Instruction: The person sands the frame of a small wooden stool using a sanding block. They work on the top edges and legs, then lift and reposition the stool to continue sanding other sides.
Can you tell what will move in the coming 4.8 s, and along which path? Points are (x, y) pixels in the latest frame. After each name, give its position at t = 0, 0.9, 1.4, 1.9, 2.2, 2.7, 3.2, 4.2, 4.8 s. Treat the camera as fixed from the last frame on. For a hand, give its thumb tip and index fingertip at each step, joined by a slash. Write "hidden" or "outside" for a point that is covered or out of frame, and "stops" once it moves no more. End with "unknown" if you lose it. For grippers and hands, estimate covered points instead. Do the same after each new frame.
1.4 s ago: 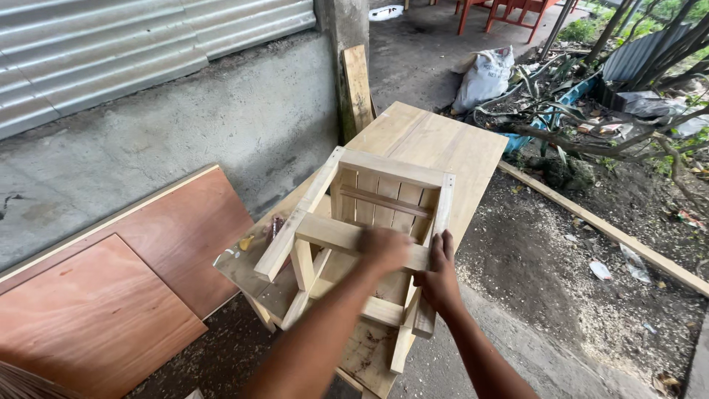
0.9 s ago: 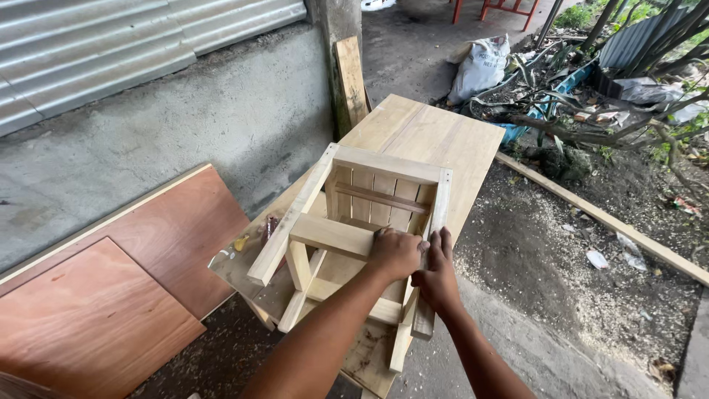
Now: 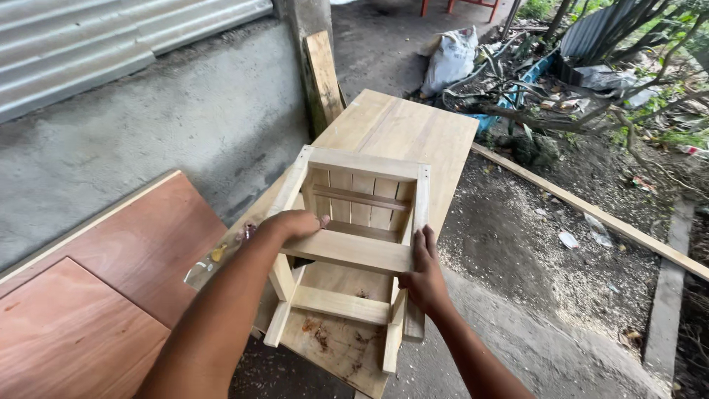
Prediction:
folded sandpaper piece: hidden (390, 271) (370, 267) (352, 262) (343, 258) (365, 262) (348, 249) (314, 221) hidden
left hand: (332, 219)/(319, 228) (414, 239)/(403, 246) (391, 236)/(385, 244) (381, 230)/(373, 240) (370, 230)/(364, 239) (387, 238)/(383, 245) (425, 242)/(415, 244) (327, 242)/(335, 229) (368, 230)/(369, 234)
right hand: (406, 277)/(421, 230) (412, 277)/(427, 226) (413, 280)/(428, 227) (415, 278)/(429, 226) (416, 276)/(430, 225) (416, 276)/(431, 224) (417, 274)/(432, 226) (428, 232)/(429, 208) (425, 231)/(431, 210)

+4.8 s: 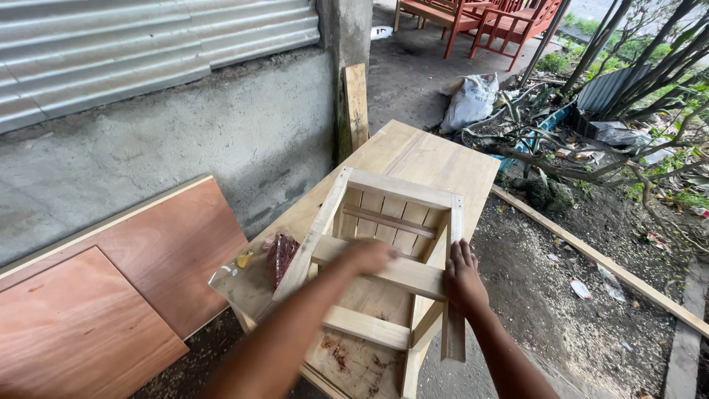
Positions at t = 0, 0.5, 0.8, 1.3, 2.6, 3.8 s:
folded sandpaper piece: hidden hidden hidden hidden (352, 244) (374, 253)
left hand: (397, 255)/(396, 259) (398, 266)/(399, 265) (427, 264)/(418, 269) (431, 265)/(424, 270) (377, 258)/(376, 258) (389, 263)/(379, 255)

